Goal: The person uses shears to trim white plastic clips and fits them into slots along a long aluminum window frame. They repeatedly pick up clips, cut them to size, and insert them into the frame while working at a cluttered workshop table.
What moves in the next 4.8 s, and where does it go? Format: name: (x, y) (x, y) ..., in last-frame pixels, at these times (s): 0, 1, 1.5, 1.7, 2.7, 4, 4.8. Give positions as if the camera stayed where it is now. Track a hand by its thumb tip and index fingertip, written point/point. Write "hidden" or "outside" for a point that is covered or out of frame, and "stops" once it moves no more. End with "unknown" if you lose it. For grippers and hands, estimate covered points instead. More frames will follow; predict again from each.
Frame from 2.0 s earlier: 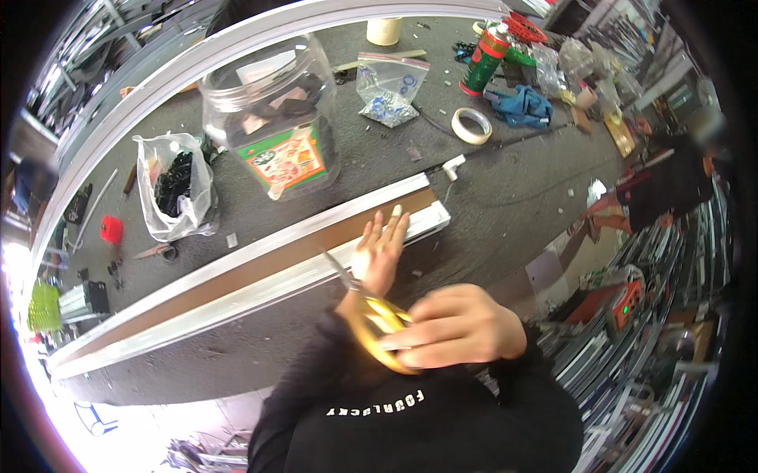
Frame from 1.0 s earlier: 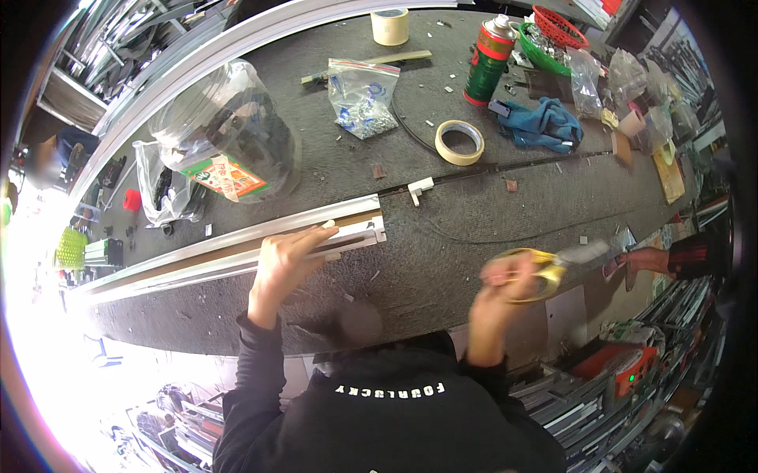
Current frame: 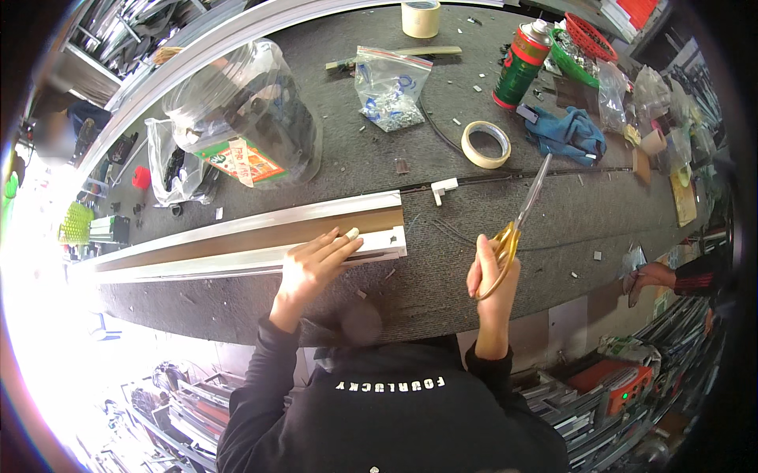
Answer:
gold-handled shears: (513, 232) (450, 181) (444, 174) (450, 164) hidden (116, 300) (95, 328)
long white aluminum frame with brown screen: (243, 241) (245, 244) (252, 242) (244, 246) (99, 269) stops
white plastic corner clip: (443, 188) hidden hidden hidden hidden (126, 308) (104, 338)
left hand: (348, 267)/(358, 239) (390, 280)/(381, 208) (391, 286)/(389, 215) (391, 283)/(385, 212) (261, 302)/(245, 281) (128, 365)/(124, 361) (104, 349)/(100, 343)
right hand: (480, 239)/(474, 266) (425, 165)/(410, 175) (419, 166)/(404, 182) (416, 164)/(406, 180) (476, 180)/(484, 175) (119, 310)/(121, 305) (98, 338)/(100, 337)

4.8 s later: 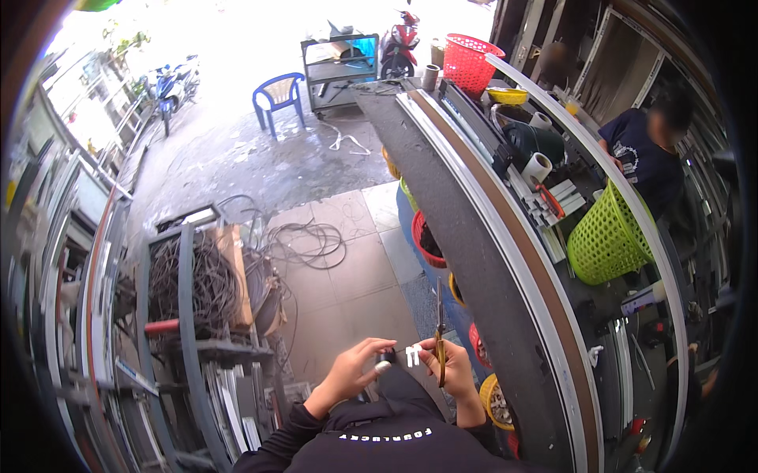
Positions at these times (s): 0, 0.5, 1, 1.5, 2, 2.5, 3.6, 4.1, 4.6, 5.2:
gold-handled shears: (439, 337) (426, 184) (449, 157) (469, 183) (469, 186) (467, 184) (442, 179) stops
white plastic corner clip: (413, 355) (397, 204) (412, 160) (431, 151) (435, 151) (437, 150) (436, 143) stops
left hand: (388, 367)/(393, 342) (402, 214)/(409, 199) (411, 165)/(422, 159) (430, 157)/(441, 151) (430, 156)/(448, 147) (432, 154)/(447, 144) stops
right hand: (419, 351)/(416, 348) (409, 195)/(403, 199) (424, 148)/(424, 153) (458, 165)/(462, 169) (460, 169)/(462, 174) (460, 168)/(460, 172) (450, 164)/(451, 166) stops

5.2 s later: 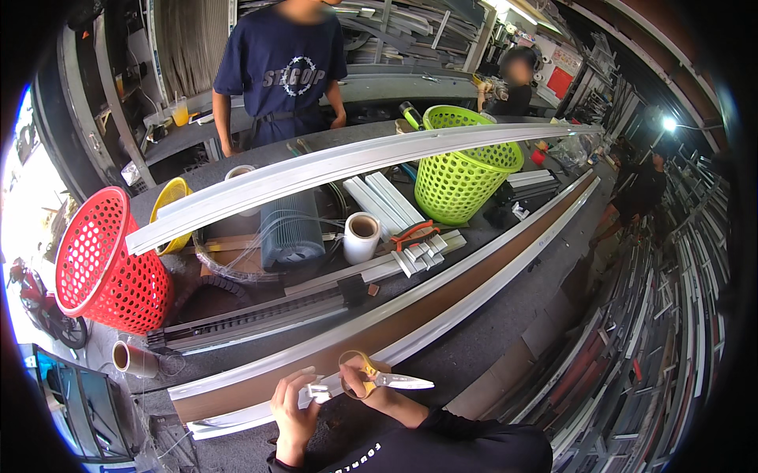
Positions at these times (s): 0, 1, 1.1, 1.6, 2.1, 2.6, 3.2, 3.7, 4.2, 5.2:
gold-handled shears: (377, 378) (375, 376) (374, 376) (375, 376) (374, 376) (480, 416) (459, 402) (457, 396) (490, 381) (489, 382)
white plastic corner clip: (317, 394) (320, 393) (319, 393) (319, 393) (319, 393) (300, 389) (289, 383) stops
left hand: (321, 394)/(311, 378) (324, 394)/(313, 377) (324, 394)/(313, 378) (323, 395)/(313, 378) (322, 394)/(313, 378) (311, 386)/(293, 374) (298, 386)/(281, 373) (293, 381)/(275, 366) stops
right hand: (341, 368)/(342, 371) (337, 370)/(342, 373) (338, 370)/(342, 373) (338, 370)/(342, 372) (338, 370)/(341, 373) outside/(398, 446) outside/(392, 460) outside/(393, 444) (481, 465)/(424, 435) (480, 465)/(426, 429)

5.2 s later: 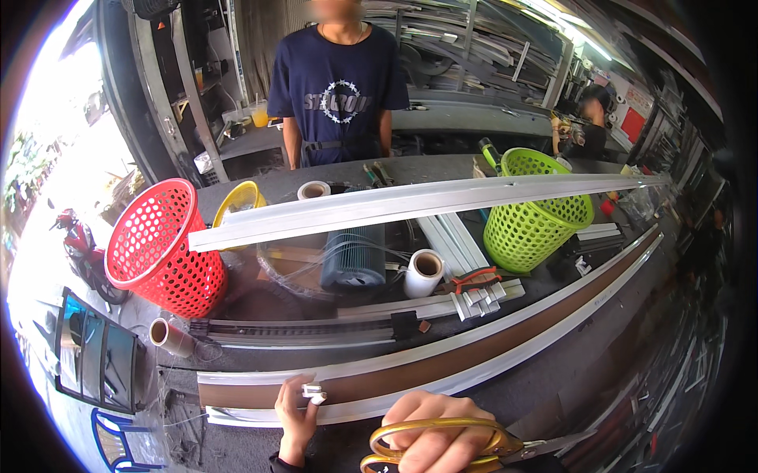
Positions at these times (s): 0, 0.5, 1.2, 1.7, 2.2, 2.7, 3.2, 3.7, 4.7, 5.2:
gold-handled shears: (503, 448) (477, 438) (486, 449) (504, 460) (513, 467) (513, 459) (510, 455) (510, 456) (500, 458) (365, 312)
white plastic corner clip: (314, 393) (311, 393) (310, 394) (311, 394) (311, 392) (314, 393) (314, 394) (309, 392) (304, 390) (256, 412)
left hand: (323, 393)/(308, 378) (319, 393)/(307, 378) (319, 394)/(304, 381) (318, 393)/(306, 378) (319, 393)/(308, 378) (322, 394)/(309, 378) (323, 395)/(310, 379) (316, 392)/(305, 378) (306, 390)/(299, 375) (263, 409)/(254, 406)
right hand: outside outside outside outside outside outside outside/(451, 470) outside/(449, 465) outside/(462, 470) (375, 331)/(390, 323)

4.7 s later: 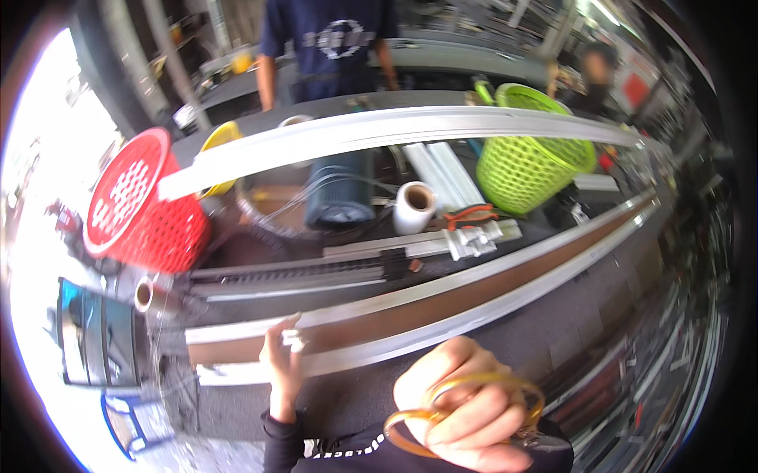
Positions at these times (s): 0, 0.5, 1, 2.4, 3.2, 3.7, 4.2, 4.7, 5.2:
gold-handled shears: (503, 426) (352, 251) (338, 241) (345, 237) stops
long white aluminum frame with brown screen: (444, 302) (444, 302) (444, 302) (271, 364) (260, 389) (318, 358) (368, 356) (414, 366) (421, 367)
white plastic corner clip: (293, 339) (246, 367) (174, 386) (130, 356) (149, 370) (197, 335) (194, 334) (185, 320) (190, 322)
left hand: (295, 339)/(287, 323) (253, 363)/(244, 361) (175, 382)/(174, 372) (123, 347)/(127, 329) (146, 369)/(156, 359) (199, 336)/(205, 328) (185, 327)/(202, 323) (174, 315)/(187, 303) (177, 314)/(192, 304)
right hand: (525, 459)/(461, 436) (363, 271)/(379, 262) (356, 236)/(368, 219) (253, 383)/(233, 339) (246, 395)/(224, 354) (228, 349)/(234, 345) (218, 348)/(239, 354) (207, 393)/(202, 362) (210, 387)/(194, 362)

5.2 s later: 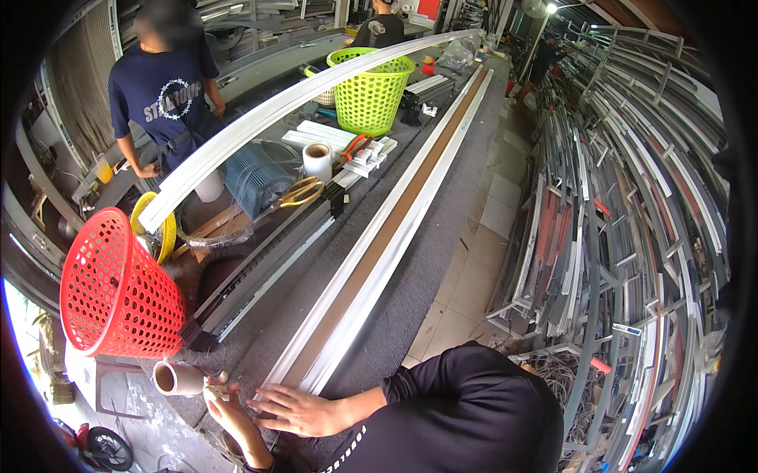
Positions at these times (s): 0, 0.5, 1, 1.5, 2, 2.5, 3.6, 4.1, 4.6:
long white aluminum frame with brown screen: (403, 210) (398, 212) (390, 219) (341, 288) (333, 306) (330, 311) stops
white plastic corner clip: (218, 390) (223, 388) (274, 423) (254, 411) (283, 425) (275, 422) (276, 416) (278, 417) hidden
left hand: (204, 389)/(207, 375) (218, 387)/(220, 377) (277, 415)/(266, 406) (259, 414)/(249, 397) (291, 434)/(280, 417) (284, 426)/(270, 412) (280, 416)/(265, 405) (238, 430)/(223, 382) (243, 410)/(271, 371)
right hand: (283, 433)/(252, 418) (319, 413)/(287, 399) (311, 410)/(287, 398) (311, 400)/(292, 389) (305, 398)/(289, 384) (303, 400)/(289, 385) (305, 400)/(288, 385) (299, 399)/(286, 383) (304, 402)/(288, 389)

